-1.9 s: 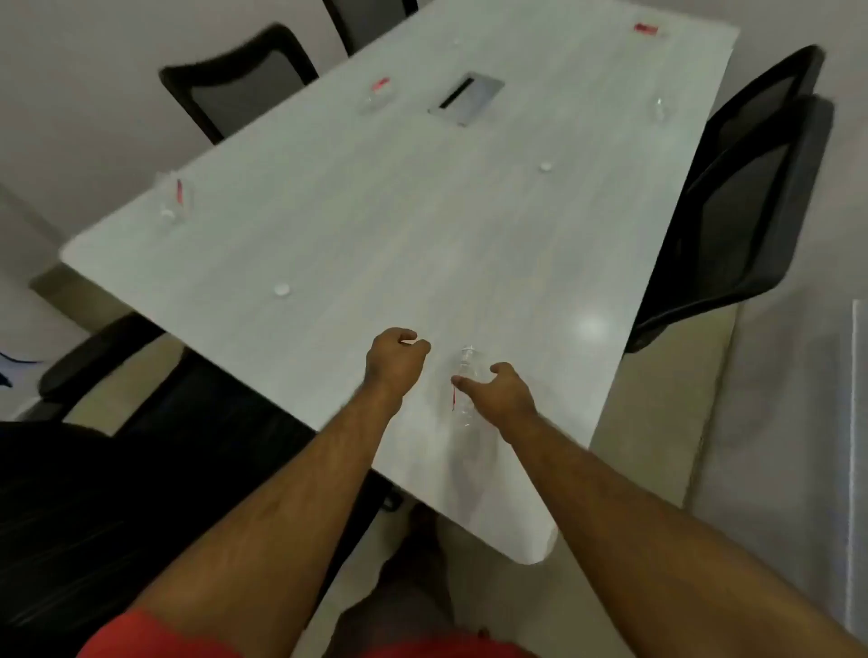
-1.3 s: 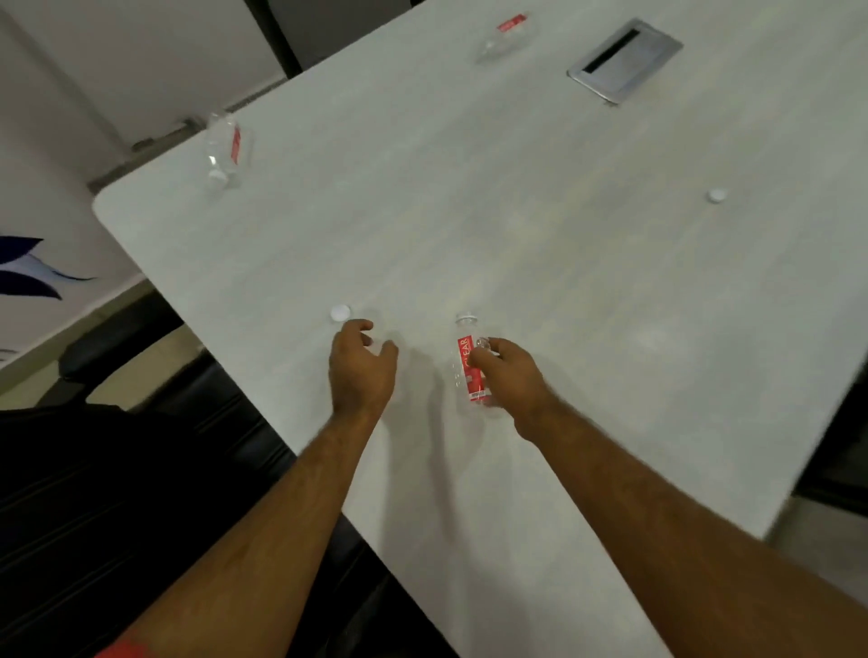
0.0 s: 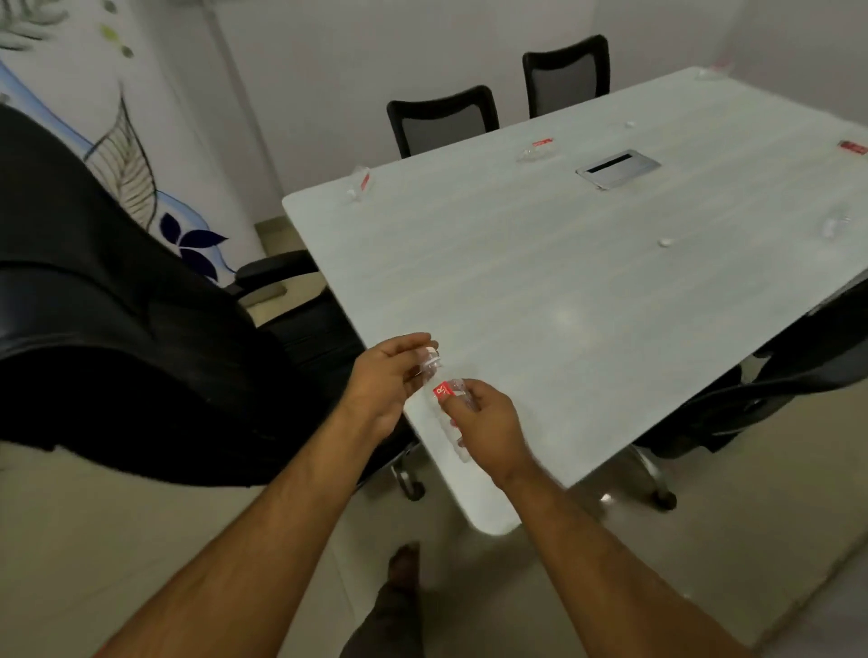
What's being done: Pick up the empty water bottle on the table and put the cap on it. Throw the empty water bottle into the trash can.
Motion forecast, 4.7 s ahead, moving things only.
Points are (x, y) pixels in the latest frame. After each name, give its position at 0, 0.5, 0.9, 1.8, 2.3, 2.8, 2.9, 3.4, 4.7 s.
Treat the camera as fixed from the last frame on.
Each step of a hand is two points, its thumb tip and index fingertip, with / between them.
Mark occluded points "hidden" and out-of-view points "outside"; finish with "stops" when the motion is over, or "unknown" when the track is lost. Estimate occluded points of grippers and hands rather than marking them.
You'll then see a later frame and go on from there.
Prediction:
clear plastic bottle with red label: (449, 407) (126, 618) outside outside outside (134, 154) (169, 153) (283, 169) (190, 135)
white bottle cap: (429, 357) (102, 531) outside outside outside (140, 125) (180, 129) (299, 154) (199, 111)
clear plastic bottle with red label: (359, 183) (359, 183) (359, 183) (359, 183) (359, 183) (359, 183) (359, 183) (359, 183) (180, 122)
left hand: (424, 359)/(428, 344) (99, 532)/(112, 510) outside outside outside (144, 128)/(150, 127) (180, 129)/(182, 127) (305, 151)/(320, 151) (174, 108)/(185, 120)
right hand: (439, 389)/(437, 395) (89, 596)/(128, 617) outside outside outside (145, 137)/(137, 146) (182, 141)/(170, 144) (292, 157)/(293, 167) (194, 132)/(191, 132)

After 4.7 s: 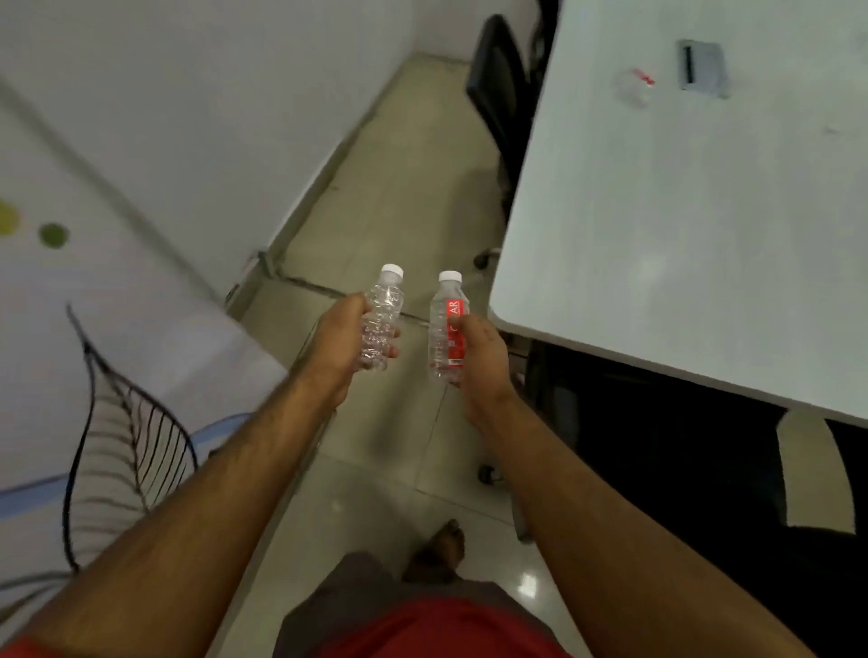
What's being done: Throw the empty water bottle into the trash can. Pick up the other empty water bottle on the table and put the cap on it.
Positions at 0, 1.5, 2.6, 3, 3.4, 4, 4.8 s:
clear plastic bottle with red label: (449, 330) outside hidden hidden hidden hidden hidden
white bottle cap: (450, 277) outside hidden hidden hidden hidden hidden
clear plastic bottle with red label: (381, 319) outside hidden hidden hidden hidden hidden
left hand: (374, 303)/(396, 309) outside outside outside (328, 309)/(327, 283) outside outside
right hand: (453, 319)/(446, 323) outside outside outside (431, 301)/(420, 300) (548, 22)/(545, 25) (614, 29)/(634, 48)

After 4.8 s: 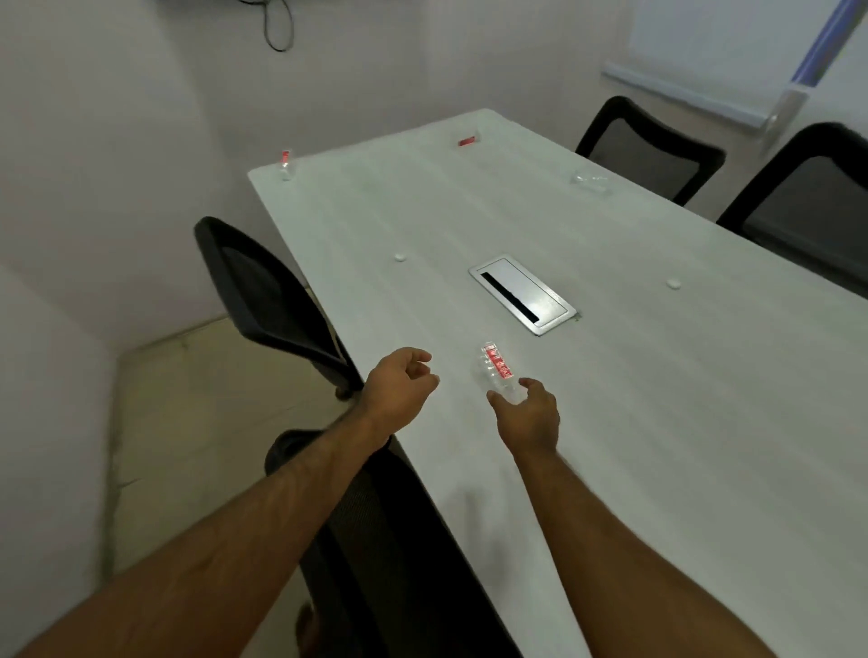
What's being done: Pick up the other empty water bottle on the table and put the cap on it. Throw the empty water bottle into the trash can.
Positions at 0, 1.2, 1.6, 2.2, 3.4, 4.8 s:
clear plastic bottle with red label: (498, 370) (398, 280) (407, 253) (387, 277) (149, 146) (274, 178)
white bottle cap: (400, 256) (400, 256) (400, 256) (396, 257) (160, 113) (292, 164)
left hand: (434, 375)/(431, 358) (363, 252)/(377, 244) (372, 246)/(384, 249) (385, 252)/(391, 252) (142, 103)/(152, 105) (272, 155)/(283, 151)
right hand: (488, 391)/(519, 385) (372, 286)/(406, 274) (389, 242)/(414, 241) (383, 253)/(397, 259) (126, 108)/(142, 124) (270, 155)/(275, 171)

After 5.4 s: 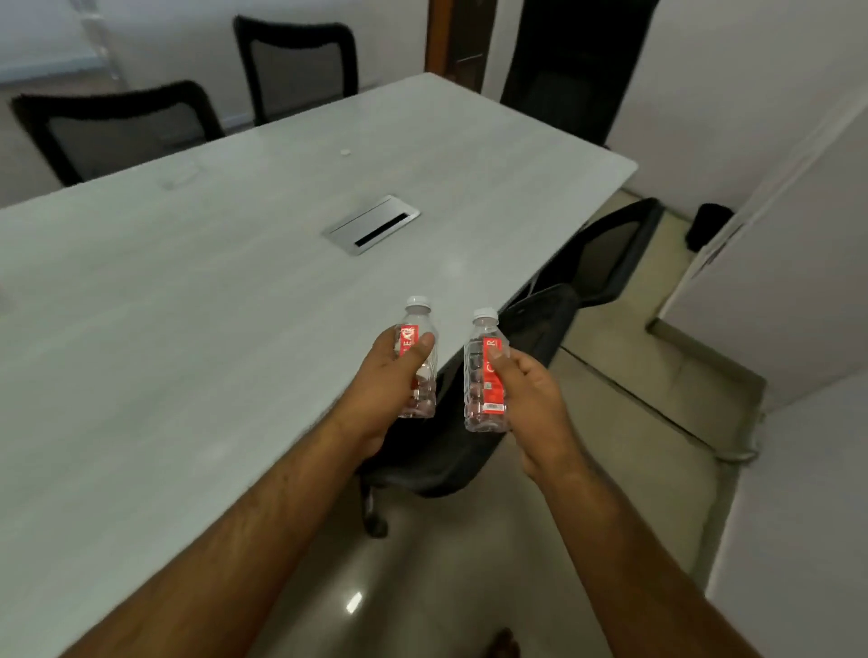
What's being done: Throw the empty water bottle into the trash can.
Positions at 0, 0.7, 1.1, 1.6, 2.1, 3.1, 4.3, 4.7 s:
clear plastic bottle with red label: (486, 374) (716, 233) (756, 178) (767, 131) (753, 101) (774, 130) hidden hidden
white bottle cap: (486, 315) (735, 186) (775, 140) (782, 101) (766, 78) (791, 118) hidden hidden
clear plastic bottle with red label: (416, 358) (679, 208) (720, 167) (741, 127) (727, 98) (772, 121) hidden hidden
left hand: (424, 331)/(419, 327) (708, 189)/(691, 183) (743, 153)/(727, 153) (756, 118)/(740, 120) (740, 89)/(728, 92) (778, 116)/(775, 117) (746, 162)/(743, 167) (762, 108)/(764, 114)
right hand: (490, 350)/(478, 353) (732, 209)/(719, 216) (767, 160)/(758, 171) (774, 120)/(767, 127) (759, 93)/(754, 99) (778, 127)/(777, 131) (747, 171)/(745, 171) (767, 103)/(767, 104)

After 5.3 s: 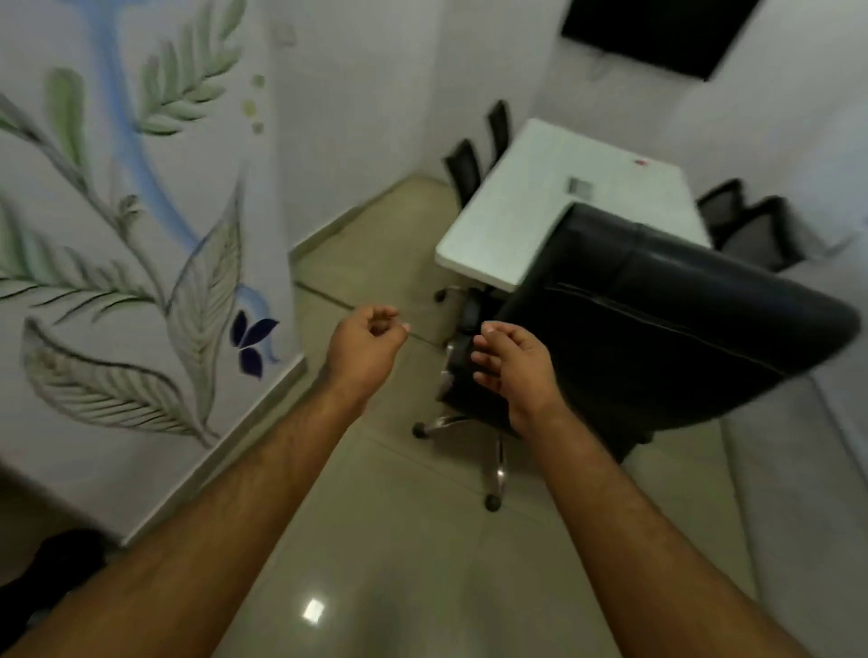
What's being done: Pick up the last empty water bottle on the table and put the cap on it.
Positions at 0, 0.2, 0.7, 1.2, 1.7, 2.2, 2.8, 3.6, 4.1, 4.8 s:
clear plastic bottle with red label: hidden hidden (679, 201) (679, 201) (679, 201) (679, 201) (679, 201) (679, 201) (679, 201) (700, 178)
white bottle cap: hidden hidden hidden (651, 226) (651, 226) (651, 226) hidden hidden (670, 193) hidden
left hand: (421, 326)/(414, 314) (609, 352)/(599, 333) outside outside outside (809, 212)/(799, 208) (731, 200)/(719, 198) (657, 218)/(649, 219) (680, 188)/(676, 189) (695, 168)/(694, 168)
right hand: (503, 336)/(498, 334) (716, 389)/(708, 382) outside outside outside (852, 207)/(842, 209) (764, 179)/(757, 181) (683, 198)/(682, 200) (685, 187)/(684, 190) (702, 172)/(692, 172)

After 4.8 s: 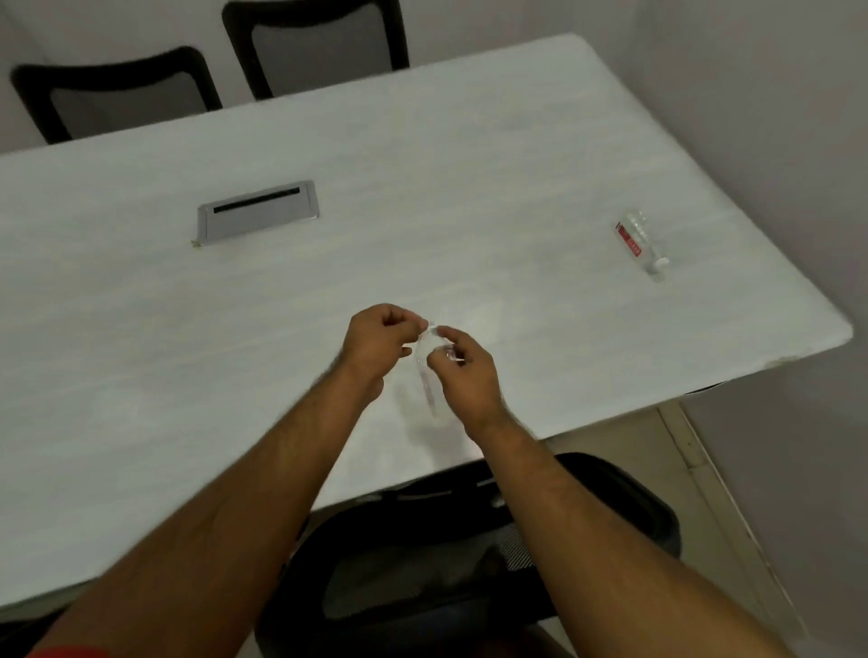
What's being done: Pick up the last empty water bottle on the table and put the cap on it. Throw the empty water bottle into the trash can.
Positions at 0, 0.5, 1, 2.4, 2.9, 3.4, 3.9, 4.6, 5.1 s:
clear plastic bottle with red label: (435, 369) (503, 387) (638, 344) (721, 238) (706, 231) (737, 221) (734, 232) (707, 262) (579, 346)
white bottle cap: hidden hidden (572, 297) (674, 217) (669, 203) (692, 201) (704, 204) (684, 229) (525, 296)
clear plastic bottle with red label: (642, 243) (642, 243) (642, 243) (642, 243) (642, 243) (642, 243) (642, 243) (634, 249) (523, 391)
left hand: (421, 323)/(420, 323) (452, 353)/(456, 332) (585, 309)/(590, 282) (690, 216)/(690, 211) (678, 200)/(683, 197) (707, 183)/(706, 186) (664, 220)/(672, 211) (657, 238)/(633, 250) (562, 366)/(540, 368)
right hand: (434, 353)/(437, 332) (497, 363)/(500, 334) (646, 327)/(620, 297) (716, 234)/(700, 211) (704, 204)/(685, 211) (739, 186)/(716, 202) (730, 204)/(714, 223) (702, 246)/(693, 248) (595, 323)/(558, 338)

